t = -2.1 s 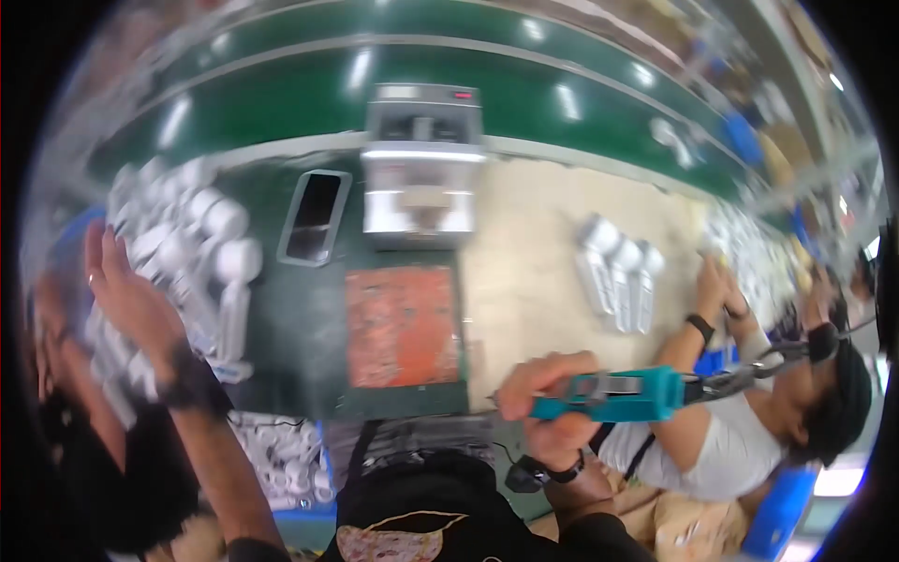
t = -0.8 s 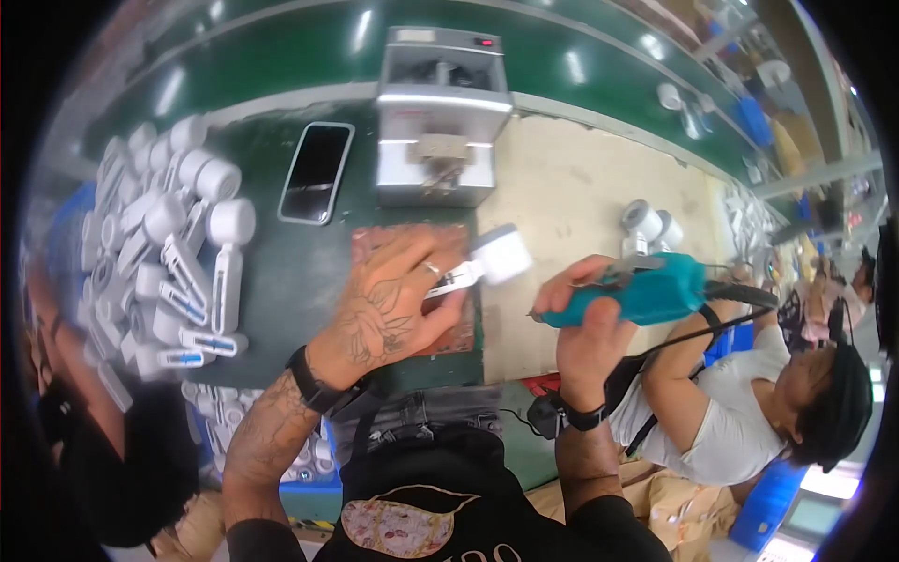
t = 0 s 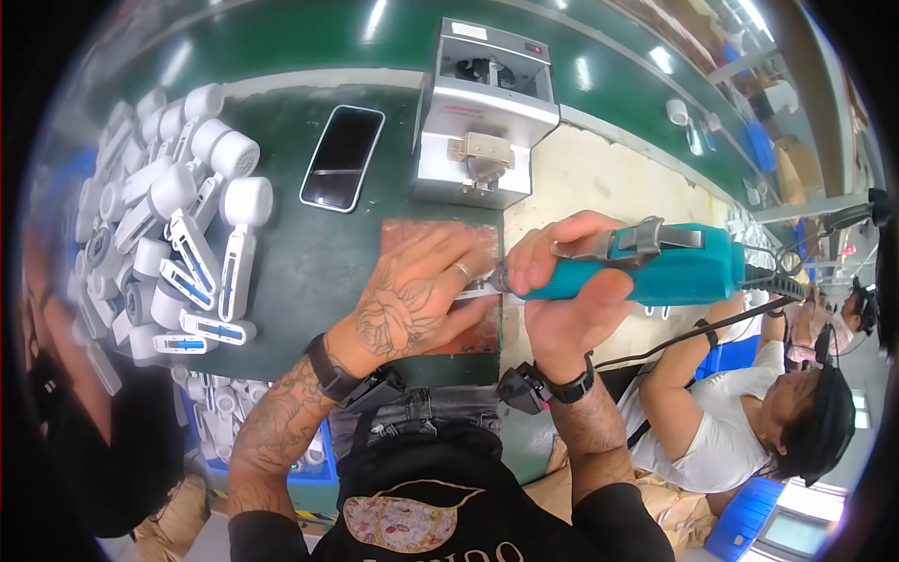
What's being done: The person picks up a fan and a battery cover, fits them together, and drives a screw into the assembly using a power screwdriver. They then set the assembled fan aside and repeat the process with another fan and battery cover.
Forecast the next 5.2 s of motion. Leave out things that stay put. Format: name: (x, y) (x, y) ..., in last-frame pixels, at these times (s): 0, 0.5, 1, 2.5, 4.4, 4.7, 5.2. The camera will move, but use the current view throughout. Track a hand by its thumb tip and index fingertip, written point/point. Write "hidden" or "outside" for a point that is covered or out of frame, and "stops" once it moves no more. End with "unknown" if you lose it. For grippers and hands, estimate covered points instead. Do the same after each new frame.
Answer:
teal power screwdriver: (632, 268) (631, 269) (636, 273) (618, 210) (615, 240) (675, 324) (639, 362)
white handheld fan: (485, 287) (484, 286) (483, 286) (492, 276) (482, 261) (492, 296) hidden
left hand: (484, 303)/(487, 262) (479, 304)/(481, 265) (482, 297)/(478, 269) (483, 296)/(487, 250) (473, 284)/(487, 237) (458, 315)/(466, 272) (171, 192)/(167, 156)
right hand: (628, 297)/(560, 223) (628, 293)/(558, 223) (630, 297)/(558, 223) (585, 207)/(544, 200) (577, 248)/(549, 235) (691, 326)/(628, 295) (619, 397)/(583, 337)

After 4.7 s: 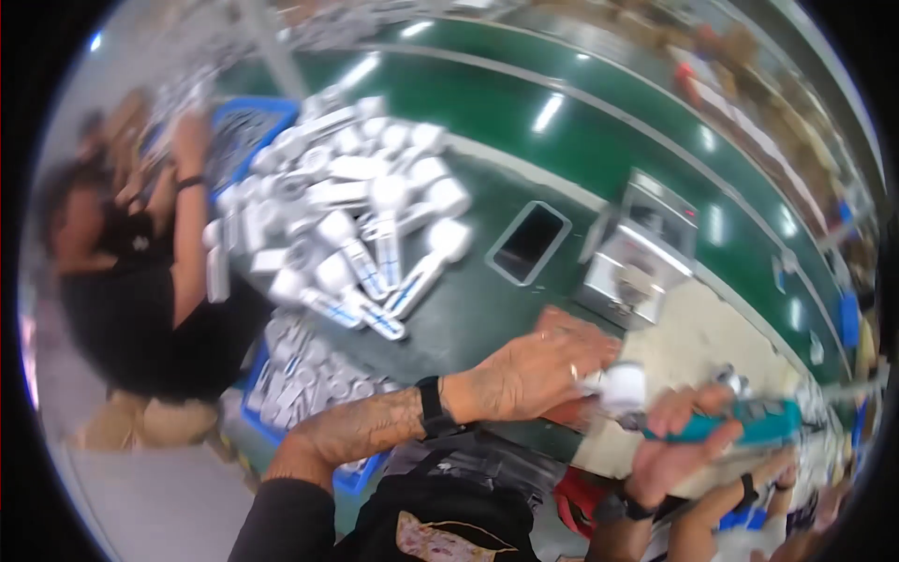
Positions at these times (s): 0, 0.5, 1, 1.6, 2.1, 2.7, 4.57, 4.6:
teal power screwdriver: (723, 424) (689, 456) (705, 512) (737, 418) (711, 265) (713, 331) (700, 363) (703, 363)
white handheld fan: (715, 393) (715, 393) (717, 396) (630, 377) (605, 360) stops
left hand: (570, 388)/(591, 357) (418, 196)/(422, 168) (715, 408)/(702, 381) (611, 382)/(622, 364) (594, 377)/(614, 348) (596, 376)/(612, 344) stops
right hand: (733, 426)/(697, 399) (669, 471)/(654, 430) (684, 518)/(682, 476) (737, 419)/(718, 387) (699, 246)/(673, 244) (706, 319)/(675, 306) (689, 359)/(664, 343) (687, 358)/(663, 344)

